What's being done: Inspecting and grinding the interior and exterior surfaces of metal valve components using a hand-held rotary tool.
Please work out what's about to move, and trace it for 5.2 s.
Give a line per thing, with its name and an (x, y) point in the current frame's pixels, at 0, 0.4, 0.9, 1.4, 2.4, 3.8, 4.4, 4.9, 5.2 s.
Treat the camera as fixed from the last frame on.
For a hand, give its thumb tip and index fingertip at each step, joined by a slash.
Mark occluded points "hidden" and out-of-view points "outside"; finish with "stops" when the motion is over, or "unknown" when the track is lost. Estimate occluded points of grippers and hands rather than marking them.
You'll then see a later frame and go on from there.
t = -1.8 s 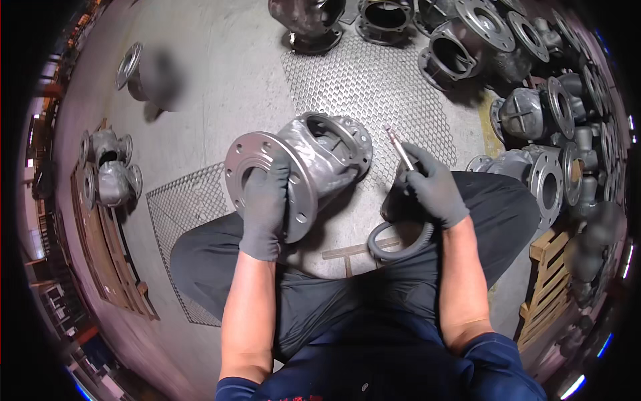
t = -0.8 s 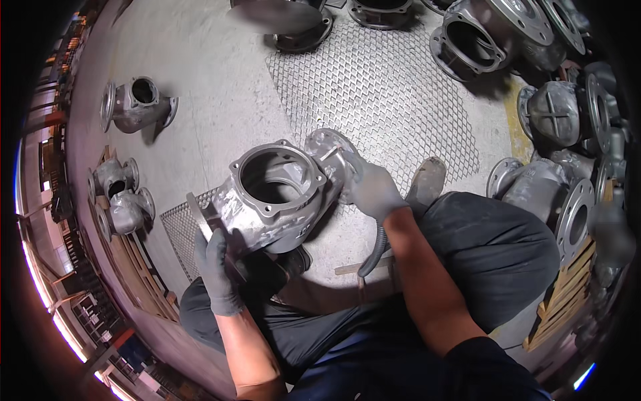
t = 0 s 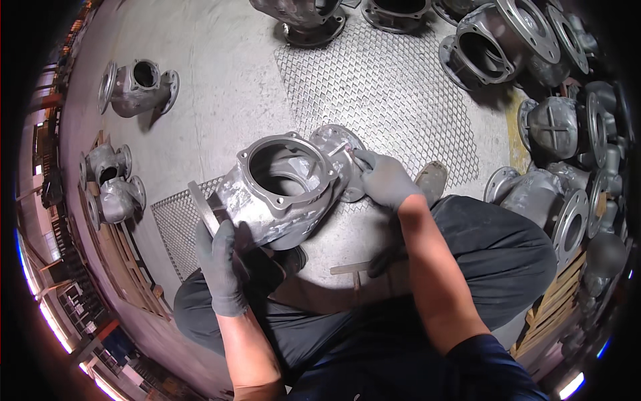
rotary grinder with air hose: (363, 164) (359, 147) (357, 181) (342, 178) (351, 183) (351, 183) (329, 196) stops
left hand: (224, 224)/(222, 207) (230, 220)/(226, 207) (205, 215)/(208, 206) (203, 218)/(204, 207) (204, 214)/(206, 201) (206, 194)/(216, 190) (213, 183)/(207, 173) (200, 180)/(215, 173) (205, 175)/(221, 186)
right hand: (360, 164)/(357, 154) (353, 155)/(361, 153) (357, 185)/(352, 169) (348, 186)/(336, 164) (350, 190)/(342, 164) (357, 195)/(346, 169) (337, 220)/(329, 185) (330, 222)/(327, 185) (335, 217)/(331, 178)

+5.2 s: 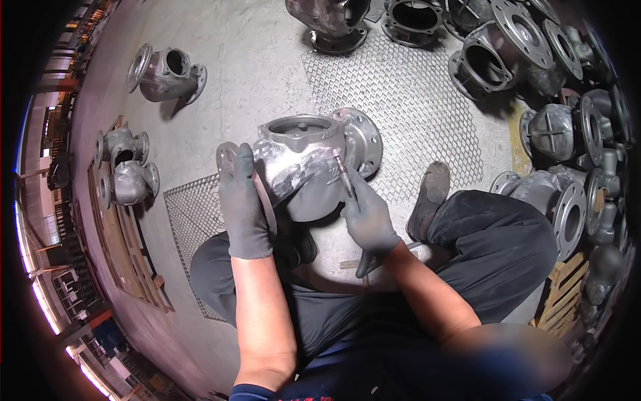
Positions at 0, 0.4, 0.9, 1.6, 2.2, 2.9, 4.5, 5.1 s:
rotary grinder with air hose: (347, 180) (337, 183) (327, 188) (317, 189) (314, 189) (312, 191) (362, 162) (367, 170)
left hand: (239, 146)/(251, 160) (230, 147)/(248, 167) (235, 147)/(248, 155) (235, 146)/(251, 153) (236, 143)/(250, 163) (235, 148)/(252, 153) (219, 158)/(239, 163) (228, 155)/(246, 161)
right hand: (352, 201)/(351, 165) (344, 205)/(344, 166) (333, 215)/(331, 189) (316, 223)/(321, 185) (324, 216)/(320, 179) (324, 219)/(317, 183) (369, 174)/(356, 149) (373, 179)/(367, 155)

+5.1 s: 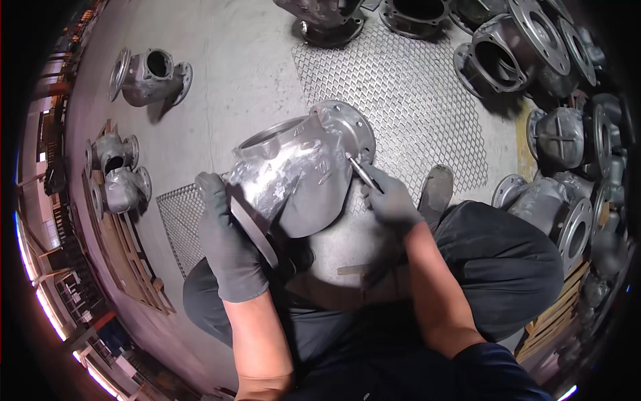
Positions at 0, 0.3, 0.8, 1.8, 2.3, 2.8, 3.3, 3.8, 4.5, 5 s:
gray flanged metal valve body: (294, 175) (294, 176) (301, 204) (294, 206) (293, 207) (296, 198) (288, 181) stops
rotary grinder with air hose: (365, 175) (399, 161) (376, 182) (334, 189) (337, 175) (368, 167) (370, 182) (371, 180) (370, 187) (371, 186)
left hand: (208, 178)/(229, 180) (298, 241)/(244, 204) (276, 257)/(247, 224) (272, 258)/(241, 229) (271, 258)/(240, 225) (259, 240)/(234, 213) (243, 213)/(205, 181) stops
right hand: (371, 186)/(364, 159) (397, 174)/(398, 149) (375, 195)/(372, 166) (347, 207)/(334, 177) (350, 186)/(327, 158) (371, 182)/(362, 154) (375, 191)/(364, 163) (377, 191)/(364, 168) stops

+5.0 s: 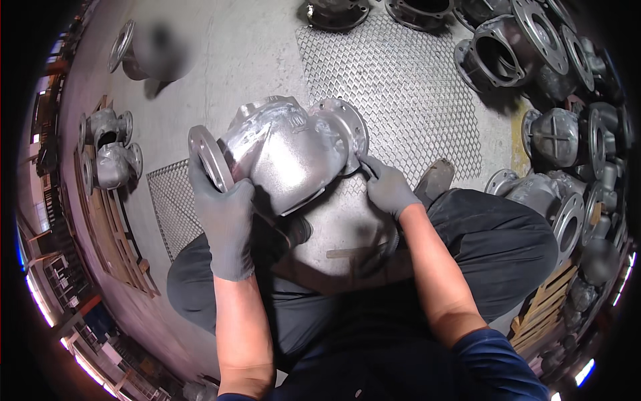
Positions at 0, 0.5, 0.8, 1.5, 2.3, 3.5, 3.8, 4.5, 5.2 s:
rotary grinder with air hose: (367, 168) (354, 163) (357, 160) (350, 172) (348, 161) (338, 170) (327, 172) (328, 169) (313, 176)
left hand: (237, 182)/(203, 149) (229, 190)/(196, 157) (227, 191)/(194, 158) (226, 185)/(202, 157) (224, 175)/(205, 153) (222, 158)/(213, 153) (217, 157)/(206, 153) (221, 157)/(213, 154) (219, 152)/(208, 149)
right hand: (372, 177)/(362, 153) (365, 172)/(350, 146) (363, 171)/(347, 145) (363, 185)/(346, 157) (359, 179)/(340, 149) (336, 189)/(339, 158) (327, 194)/(334, 159) (332, 191)/(336, 157) (339, 197)/(322, 163)

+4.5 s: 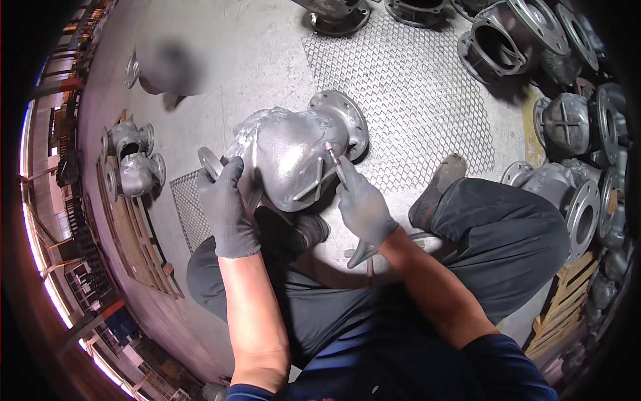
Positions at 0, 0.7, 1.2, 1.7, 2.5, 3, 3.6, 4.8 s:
gray flanged metal valve body: (286, 155) (282, 156) (283, 156) (280, 156) (275, 157) (271, 158) stops
rotary grinder with air hose: (338, 169) (323, 177) (329, 181) (335, 182) (341, 169) (330, 174) (334, 172) (344, 167)
left hand: (235, 162)/(228, 159) (233, 157)/(224, 155) (235, 156)/(224, 154) (239, 145)/(227, 144) (244, 139)/(224, 143) (245, 139)/(228, 143) (248, 137)/(226, 144) (248, 139)/(232, 146)
right hand: (342, 191)/(345, 157) (349, 196)/(331, 164) (345, 195)/(334, 171) (351, 196)/(333, 175) (367, 172)/(353, 163) (356, 175)/(352, 170) (359, 174)/(352, 167) (366, 178)/(364, 171)

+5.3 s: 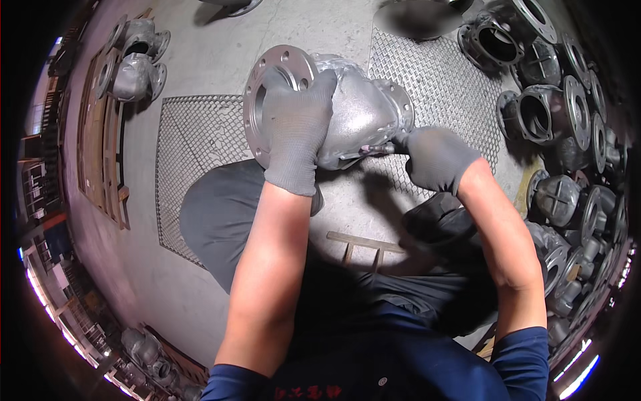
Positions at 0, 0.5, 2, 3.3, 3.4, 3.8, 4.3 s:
gray flanged metal valve body: (337, 108) (337, 108) (342, 108) (342, 118) (340, 122) (327, 138) (328, 129)
rotary grinder with air hose: (391, 148) (370, 157) (366, 159) (422, 170) (422, 165) (420, 169) (396, 152)
left hand: (328, 76)/(293, 75) (328, 73)/(289, 75) (334, 70)/(294, 73) (327, 166)/(291, 99) (313, 170)/(287, 105) (294, 183)/(250, 125) (279, 165)/(234, 117)
right hand: (418, 163)/(403, 153) (387, 164)/(380, 155) (385, 167)/(383, 161) (424, 179)/(419, 172) (426, 172)/(422, 165) (423, 175)/(419, 165) (400, 160)/(399, 139)

